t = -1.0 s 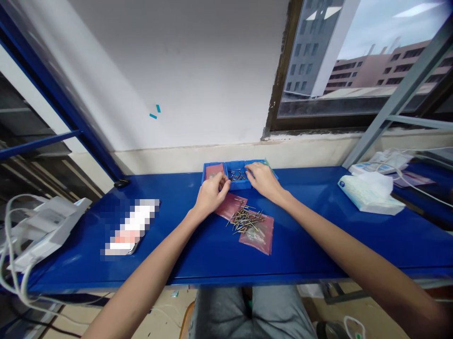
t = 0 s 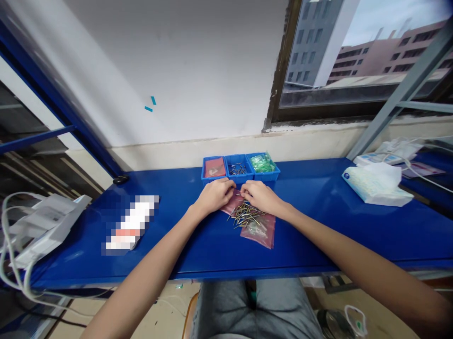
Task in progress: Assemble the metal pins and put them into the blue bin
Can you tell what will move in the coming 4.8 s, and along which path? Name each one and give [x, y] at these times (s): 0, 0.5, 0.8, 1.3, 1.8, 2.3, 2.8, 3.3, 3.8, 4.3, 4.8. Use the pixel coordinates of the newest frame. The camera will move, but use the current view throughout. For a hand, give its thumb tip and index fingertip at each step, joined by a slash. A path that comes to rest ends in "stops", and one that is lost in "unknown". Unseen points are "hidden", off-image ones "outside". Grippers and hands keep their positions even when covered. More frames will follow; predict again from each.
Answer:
thin metal pin: [239, 191] [238, 193] [237, 190] [238, 188] [238, 186] [236, 186] [238, 183] stops
left hand: [232, 190]/[235, 190] [236, 196]/[237, 197] [233, 190]/[235, 192] [235, 187]/[235, 189] [234, 187]/[236, 187] [235, 186]/[237, 184] [234, 183]/[237, 184] [236, 187]/[238, 186] [238, 184]/[240, 180] [237, 185]/[242, 178] [236, 184]/[238, 184]
right hand: [246, 193]/[243, 197] [243, 192]/[241, 196] [244, 190]/[241, 193] [243, 189]/[242, 193] [242, 186]/[242, 190] [239, 187]/[240, 194] [239, 186]/[237, 185] [241, 186]/[240, 190] [239, 188]/[237, 190] [239, 188]/[240, 191] [238, 182]/[240, 190]

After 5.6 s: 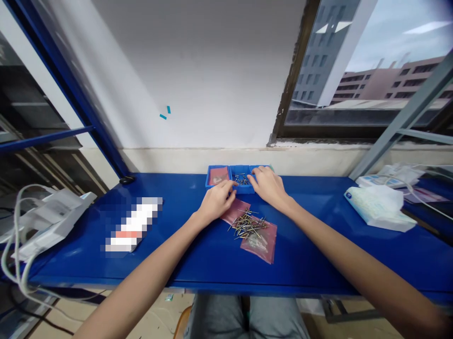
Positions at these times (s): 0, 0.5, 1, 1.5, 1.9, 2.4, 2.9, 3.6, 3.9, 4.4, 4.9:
thin metal pin: hidden hidden [245, 207] [244, 204] [241, 201] [240, 195] [242, 198] [244, 194] [244, 195] [243, 190] [242, 195]
left hand: [235, 191]/[238, 186] [239, 205]/[241, 206] [240, 206]/[239, 209] [237, 198]/[240, 201] [237, 196]/[237, 197] [235, 190]/[235, 192] [241, 199]/[241, 198] [243, 195]/[244, 193] [240, 196]/[245, 193] [241, 193]/[245, 184] [241, 195]/[244, 193]
right hand: [251, 177]/[251, 179] [251, 206]/[248, 209] [250, 207]/[247, 210] [251, 206]/[247, 209] [246, 204]/[244, 206] [248, 199]/[247, 203] [244, 200]/[246, 205] [244, 198]/[242, 202] [242, 197]/[246, 204] [243, 194]/[243, 195] [243, 194]/[245, 200]

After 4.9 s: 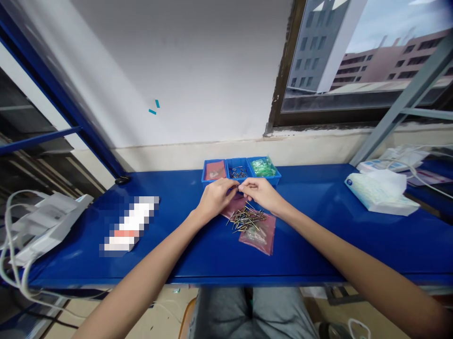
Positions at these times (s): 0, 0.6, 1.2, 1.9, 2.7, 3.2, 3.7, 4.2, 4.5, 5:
pink plastic bag: [234, 206] [234, 206] [232, 205] [228, 195] [238, 181] [240, 179] [236, 176] [244, 179] [240, 177] [236, 181]
left hand: [237, 188]/[240, 185] [236, 181]/[236, 176] [229, 199]/[230, 193] [224, 190]/[227, 186] [222, 180]/[228, 175] [229, 180]/[235, 176] [230, 174]/[227, 164] [245, 190]/[243, 180] [240, 184]/[236, 181] [230, 174]/[229, 171]
right hand: [239, 187]/[242, 193] [244, 181]/[243, 184] [240, 199]/[237, 199] [239, 198]/[241, 202] [244, 183]/[245, 172] [248, 173]/[243, 174] [242, 179]/[249, 189] [252, 170]/[248, 178] [249, 175]/[249, 170] [246, 175]/[247, 166]

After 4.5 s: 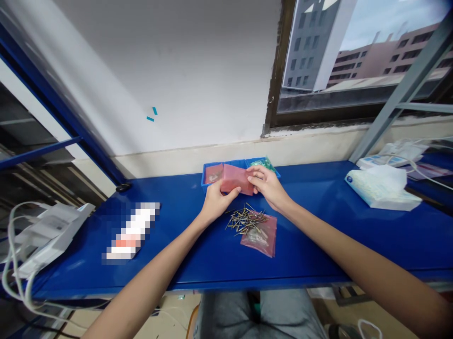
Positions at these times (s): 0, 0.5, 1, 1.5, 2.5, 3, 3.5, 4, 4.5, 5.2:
pink plastic bag: [238, 180] [235, 184] [216, 168] [213, 173] stops
thin metal pin: hidden hidden hidden hidden [245, 202] [244, 194] [239, 192] [238, 191] [240, 187] [240, 186]
left hand: [239, 187]/[235, 184] [229, 177]/[228, 174] [208, 175]/[212, 168] [214, 178]/[216, 178] [235, 197]/[240, 194] [241, 198]/[241, 198] [236, 190]/[235, 193] [237, 192]/[240, 190] [237, 189]/[241, 188] [236, 190]/[241, 183]
right hand: [247, 177]/[247, 172] [244, 178]/[245, 169] [224, 161]/[222, 153] [219, 171]/[218, 170] [250, 204]/[249, 205] [246, 192]/[245, 194] [241, 192]/[242, 196] [239, 193]/[241, 199] [241, 191]/[235, 190] [242, 192]/[241, 195]

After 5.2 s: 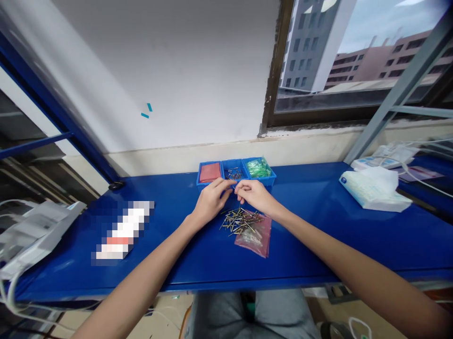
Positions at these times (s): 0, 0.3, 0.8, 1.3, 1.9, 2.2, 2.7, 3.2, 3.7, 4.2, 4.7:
thin metal pin: [235, 186] [233, 188] [232, 191] [238, 175] hidden hidden hidden hidden hidden hidden hidden
left hand: [232, 190]/[237, 183] [229, 188]/[232, 189] [233, 191]/[234, 192] [227, 190]/[233, 186] [224, 210]/[228, 207] [223, 204]/[227, 207] [229, 193]/[233, 193] [233, 197]/[235, 199] [233, 195]/[233, 193] [232, 190]/[231, 183] [234, 196]/[235, 194]
right hand: [237, 192]/[236, 195] [236, 189]/[234, 193] [235, 191]/[233, 196] [243, 176]/[238, 175] [239, 200]/[236, 203] [237, 202]/[235, 205] [236, 201]/[234, 197] [239, 195]/[236, 197] [236, 198]/[231, 195] [236, 196]/[235, 192] [236, 194]/[238, 193]

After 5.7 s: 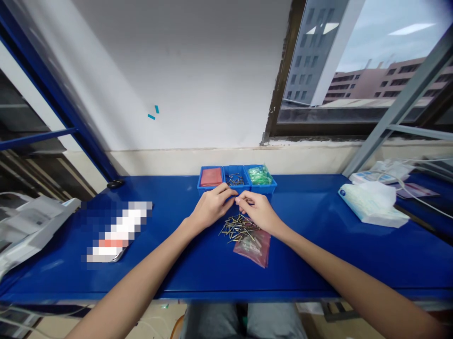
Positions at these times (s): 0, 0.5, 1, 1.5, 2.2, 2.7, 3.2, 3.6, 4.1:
thin metal pin: [236, 198] [239, 195] [242, 191] [251, 190] [236, 200] [237, 201] [242, 190] stops
left hand: [235, 198]/[238, 195] [236, 197]/[241, 194] [235, 196]/[244, 187] [278, 202]/[276, 197] [235, 202]/[238, 204] [234, 202]/[236, 200] [238, 188]/[242, 180] [240, 196]/[244, 195] [238, 195]/[241, 195]
right hand: [237, 198]/[240, 207] [241, 198]/[239, 199] [243, 193]/[242, 197] [252, 191]/[251, 195] [241, 199]/[239, 204] [242, 199]/[241, 204] [244, 193]/[244, 194] [244, 196]/[243, 202] [244, 195]/[241, 195]

